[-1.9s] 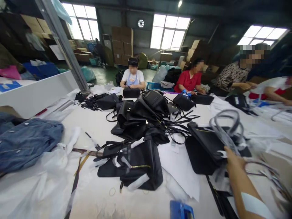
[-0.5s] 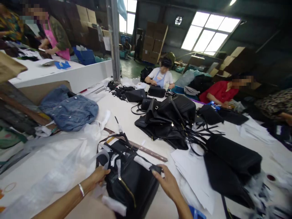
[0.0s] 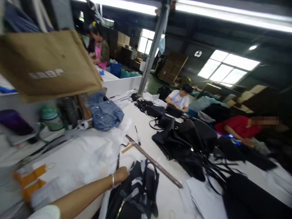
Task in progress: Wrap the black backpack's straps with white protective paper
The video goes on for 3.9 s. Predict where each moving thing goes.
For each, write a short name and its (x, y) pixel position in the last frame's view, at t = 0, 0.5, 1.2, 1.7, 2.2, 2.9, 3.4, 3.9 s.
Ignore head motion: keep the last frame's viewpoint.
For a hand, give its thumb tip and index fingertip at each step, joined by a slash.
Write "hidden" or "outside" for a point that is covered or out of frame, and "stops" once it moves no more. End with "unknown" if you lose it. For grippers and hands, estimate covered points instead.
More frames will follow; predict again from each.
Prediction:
black backpack with gold zipper: (135, 193) (122, 218) (136, 180) (136, 180) (136, 180) (136, 180) (125, 215) outside
short black strip with white wrapping: (137, 135) (137, 135) (137, 135) (136, 134) (139, 129) (147, 137) hidden hidden
white protective paper sleeve: hidden hidden hidden hidden hidden hidden (88, 160) (105, 186)

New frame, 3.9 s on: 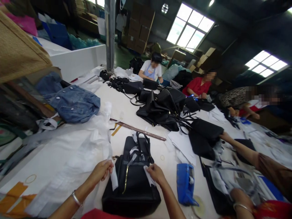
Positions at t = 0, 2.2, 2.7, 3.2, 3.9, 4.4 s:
black backpack with gold zipper: (132, 176) (140, 151) (135, 159) (137, 167) (168, 158) (159, 165)
white protective paper sleeve: (111, 164) (135, 136) (122, 142) (136, 131) (210, 145) (198, 142)
left hand: (112, 159)/(112, 166) (140, 138)/(134, 143) (128, 134)/(127, 139) (147, 135)/(144, 140) (216, 153)/(209, 152) (223, 152)/(210, 158)
right hand: (149, 167)/(151, 169) (166, 131)/(165, 132) (169, 134)/(168, 138) (210, 129)/(205, 131) (248, 116)/(229, 113) (252, 114)/(219, 113)

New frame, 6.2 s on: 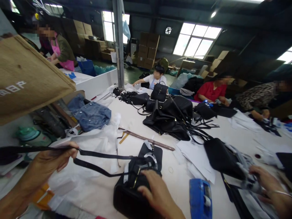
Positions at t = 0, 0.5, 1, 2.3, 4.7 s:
black backpack with gold zipper: (139, 186) (146, 191) (147, 191) (138, 183) (156, 194)
white protective paper sleeve: (62, 173) (92, 174) hidden (73, 194) (115, 181)
left hand: (79, 152)/(79, 147) (96, 172)/(99, 171) unknown
right hand: (145, 187)/(143, 171) (157, 209)/(150, 201) (104, 188)/(99, 190) (103, 179)/(103, 177) (198, 196)/(199, 202)

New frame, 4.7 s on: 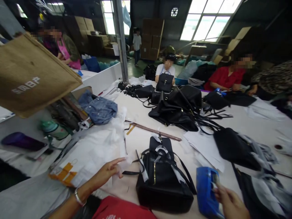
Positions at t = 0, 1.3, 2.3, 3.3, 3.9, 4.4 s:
black backpack with gold zipper: (163, 178) (159, 170) (154, 168) (159, 172) (164, 171) (157, 164)
white protective paper sleeve: (124, 164) (118, 161) (119, 162) (120, 166) (121, 164) (121, 158)
left hand: (121, 167)/(126, 159) (117, 160)/(117, 164) (117, 159)/(119, 163) (119, 162)/(118, 167) (121, 158)/(121, 164) (122, 155)/(123, 160)
right hand: (204, 180)/(206, 186) (133, 154)/(135, 154) (127, 162)/(126, 165) (124, 167)/(125, 163) (129, 168)/(131, 166) (131, 161)/(130, 169)

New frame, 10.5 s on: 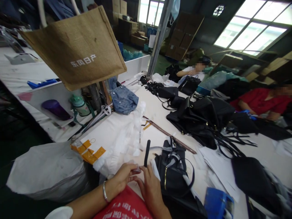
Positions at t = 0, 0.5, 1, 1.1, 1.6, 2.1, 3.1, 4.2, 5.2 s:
black backpack with gold zipper: (174, 178) (176, 178) (175, 176) (174, 175) (175, 174) (175, 173) (171, 172) (177, 175) (175, 167)
white protective paper sleeve: (158, 148) (158, 148) (158, 148) (158, 148) (158, 148) (158, 148) (158, 148) (158, 148) (165, 147)
white protective paper sleeve: (138, 169) (139, 166) (141, 170) (141, 171) (141, 168) (141, 165) (133, 159) (140, 175) (160, 149)
left hand: (138, 167)/(137, 167) (140, 170)/(142, 164) (142, 167)/(140, 168) (143, 169)/(140, 168) (142, 162)/(140, 169) (142, 163)/(140, 167) (134, 156)/(134, 161) (140, 171)/(138, 175) (163, 146)/(161, 148)
right hand: (139, 177)/(139, 169) (144, 167)/(147, 174) (146, 167)/(148, 175) (145, 166)/(147, 174) (145, 167)/(145, 171) (149, 165)/(147, 165) (159, 175)/(155, 171) (149, 182)/(145, 179) (178, 149)/(176, 146)

